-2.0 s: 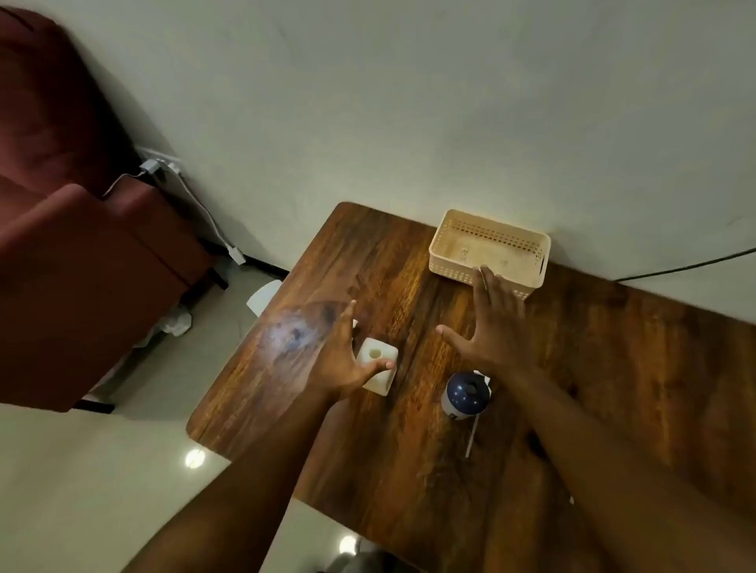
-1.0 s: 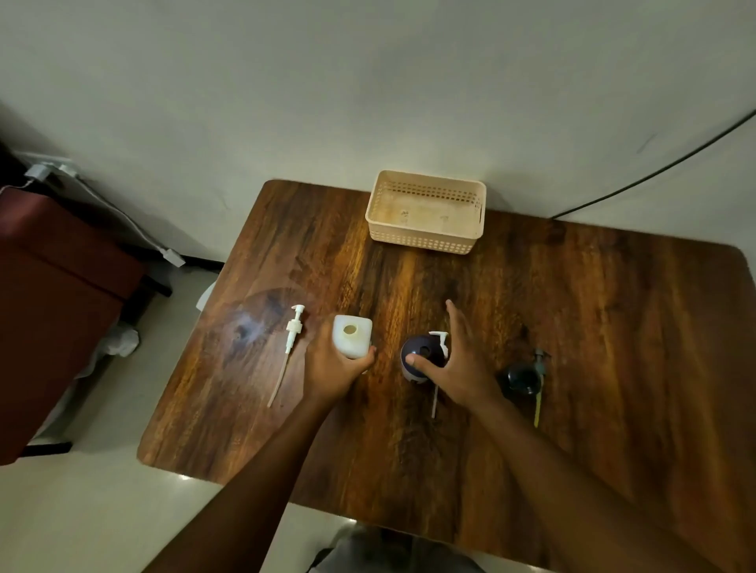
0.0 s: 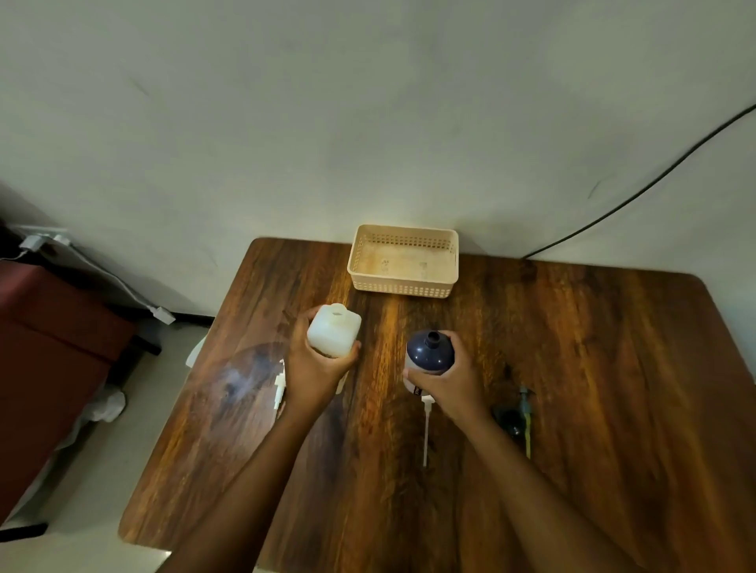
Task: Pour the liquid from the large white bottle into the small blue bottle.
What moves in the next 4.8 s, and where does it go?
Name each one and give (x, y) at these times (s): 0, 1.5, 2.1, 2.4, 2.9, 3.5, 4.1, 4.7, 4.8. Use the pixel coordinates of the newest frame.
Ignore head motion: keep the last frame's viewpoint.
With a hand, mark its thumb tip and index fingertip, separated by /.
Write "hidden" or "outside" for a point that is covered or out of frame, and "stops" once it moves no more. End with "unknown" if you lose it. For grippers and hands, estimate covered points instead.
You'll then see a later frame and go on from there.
small blue bottle: (428, 358) (744, 10) outside (737, 5) (726, 7) (717, 0) outside stops
left hand: (359, 350)/(322, 310) outside outside outside outside unknown
right hand: (401, 372)/(431, 331) (624, 44)/outside (629, 44)/outside (612, 36)/outside (599, 27)/outside (600, 12)/outside outside stops

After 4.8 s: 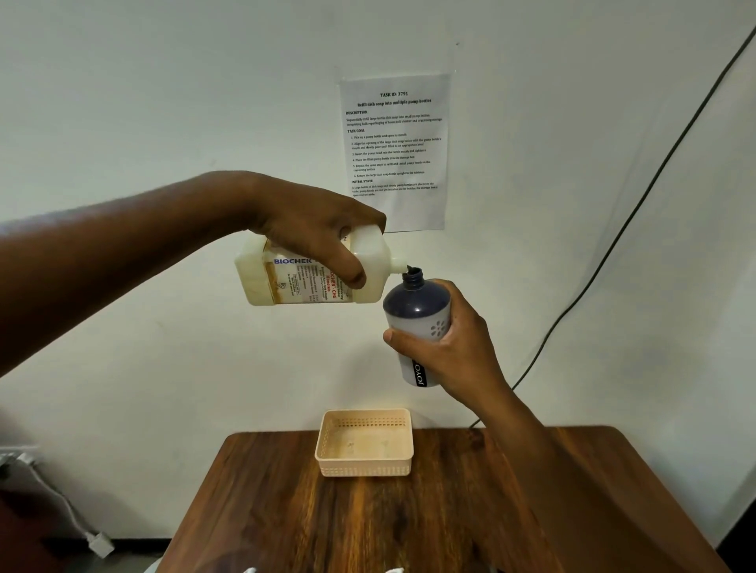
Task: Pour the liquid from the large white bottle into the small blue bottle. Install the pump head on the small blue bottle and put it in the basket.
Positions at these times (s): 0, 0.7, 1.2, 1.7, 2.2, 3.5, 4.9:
large white bottle: (315, 271) (314, 264) (314, 262) (314, 260) (312, 260) (312, 327) (279, 571)
small blue bottle: (419, 328) (419, 327) (418, 326) (417, 326) (415, 326) (391, 325) (330, 490)
left hand: (367, 282)/(370, 254) (366, 278)/(370, 256) (364, 274)/(367, 251) (364, 273)/(367, 249) (362, 272)/(365, 248) (315, 327)/(315, 289) outside/(271, 549)
right hand: (389, 329)/(423, 283) (388, 327)/(421, 280) (388, 325)/(422, 280) (386, 326)/(419, 280) (385, 325)/(417, 280) (360, 325)/(391, 285) (302, 512)/(334, 452)

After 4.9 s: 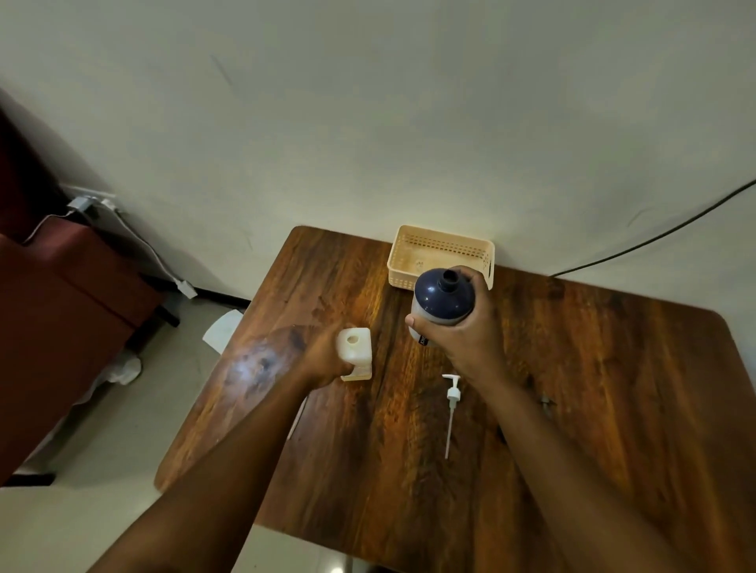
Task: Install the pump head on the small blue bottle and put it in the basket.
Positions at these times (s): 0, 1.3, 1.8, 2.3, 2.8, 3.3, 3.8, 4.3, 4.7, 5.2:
small blue bottle: (441, 305) (585, 339) (586, 345) (581, 330) (550, 284) (500, 227) (495, 229) (503, 210) (507, 203) (526, 200)
white pump head with tube: (454, 395) (454, 395) (448, 419) (457, 342) (490, 190) outside outside (570, 35) (567, 64) (580, 78)
left hand: (350, 373)/(350, 335) (473, 376)/(461, 373) (467, 385)/(459, 375) (464, 338)/(461, 327) (504, 177)/(487, 151) outside outside (593, 8)/outside (592, 45)/outside (591, 92)/(582, 19)
right hand: (408, 318)/(449, 267) (550, 346)/(598, 305) (551, 353)/(595, 313) (546, 342)/(590, 299) (515, 293)/(557, 240) (456, 236)/(508, 175) (452, 234)/(506, 168) (461, 207)/(516, 143) (465, 196)/(523, 134) (477, 184)/(545, 122)

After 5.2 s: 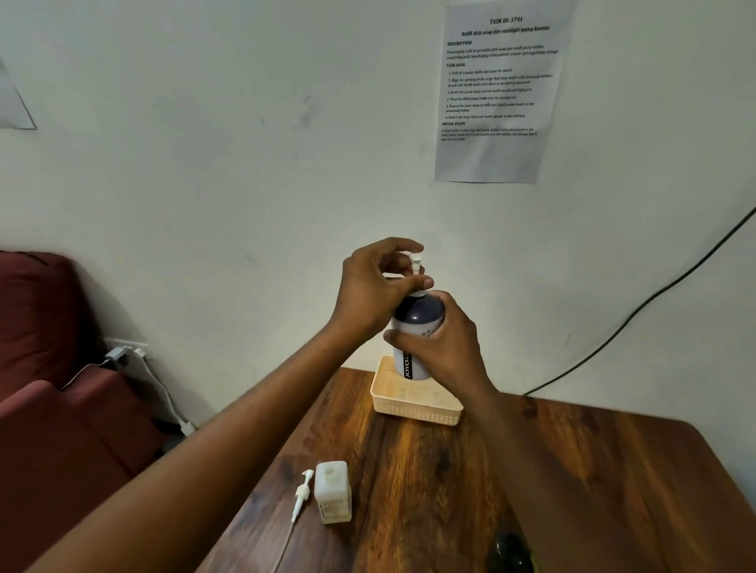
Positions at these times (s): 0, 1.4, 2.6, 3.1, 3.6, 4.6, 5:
small blue bottle: (417, 334) (440, 310) (440, 310) (448, 317) (414, 329) (390, 366) (391, 366)
white pump head with tube: (417, 275) (443, 253) (440, 246) (448, 268) (415, 300) (394, 354) (394, 354)
left hand: (429, 279)/(418, 249) (451, 271)/(448, 218) (461, 266)/(439, 201) (429, 267)/(410, 233) (385, 308)/(374, 278) (366, 352)/(359, 331) (366, 355)/(358, 333)
right hand: (384, 327)/(421, 290) (406, 303)/(445, 270) (409, 303)/(447, 269) (423, 312)/(453, 278) (395, 332)/(416, 304) (375, 371)/(395, 351) (377, 371)/(398, 352)

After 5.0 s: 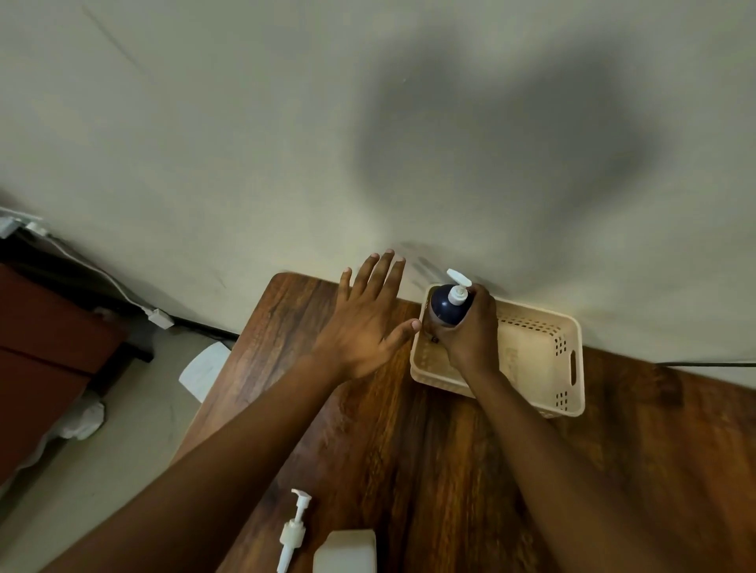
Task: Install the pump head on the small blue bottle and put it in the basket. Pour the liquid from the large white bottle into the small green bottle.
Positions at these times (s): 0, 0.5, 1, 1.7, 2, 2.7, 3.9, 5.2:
large white bottle: (346, 554) (346, 554) (346, 554) (346, 554) (348, 545) outside outside hidden
left hand: (418, 315)/(398, 257) (452, 344)/(419, 265) outside/(439, 492) outside/(299, 556) outside/(326, 541) outside outside unknown
right hand: (424, 319)/(465, 286) (442, 342)/(499, 281) outside/(611, 452) outside/(523, 549) outside/(519, 537) outside outside unknown

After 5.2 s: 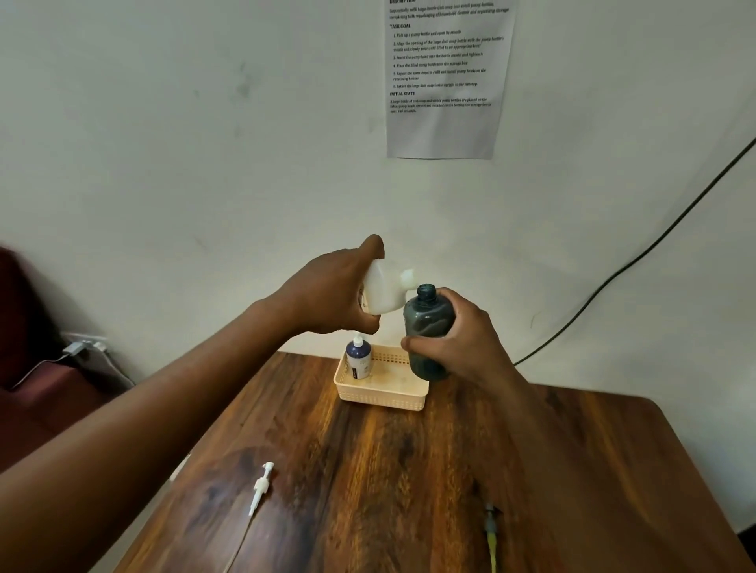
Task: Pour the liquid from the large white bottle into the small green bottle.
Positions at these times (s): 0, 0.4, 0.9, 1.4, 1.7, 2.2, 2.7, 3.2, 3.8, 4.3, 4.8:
large white bottle: (374, 287) (372, 279) (363, 264) (357, 247) (357, 243) (360, 236) (365, 231) (366, 224) (365, 217) (366, 210) (365, 205)
small dark green bottle: (429, 332) (427, 328) (424, 320) (421, 311) (422, 309) (424, 306) (425, 303) (427, 298) (426, 292) (427, 287) (425, 284)
left hand: (377, 325)/(378, 265) (373, 313)/(375, 253) (364, 297)/(376, 230) (355, 282)/(374, 216) (353, 277)/(375, 214) (352, 273)/(382, 209) (354, 268)/(386, 204) (355, 260)/(387, 198) (353, 252)/(383, 193) (352, 244)/(385, 186) (351, 239)/(385, 181)
right hand: (400, 342)/(420, 298) (397, 336)/(420, 291) (392, 327)/(419, 283) (388, 316)/(418, 271) (389, 314)/(419, 271) (392, 310)/(421, 268) (395, 306)/(424, 266) (396, 300)/(427, 259) (396, 295)/(427, 253) (396, 288)/(425, 249) (395, 286)/(424, 246)

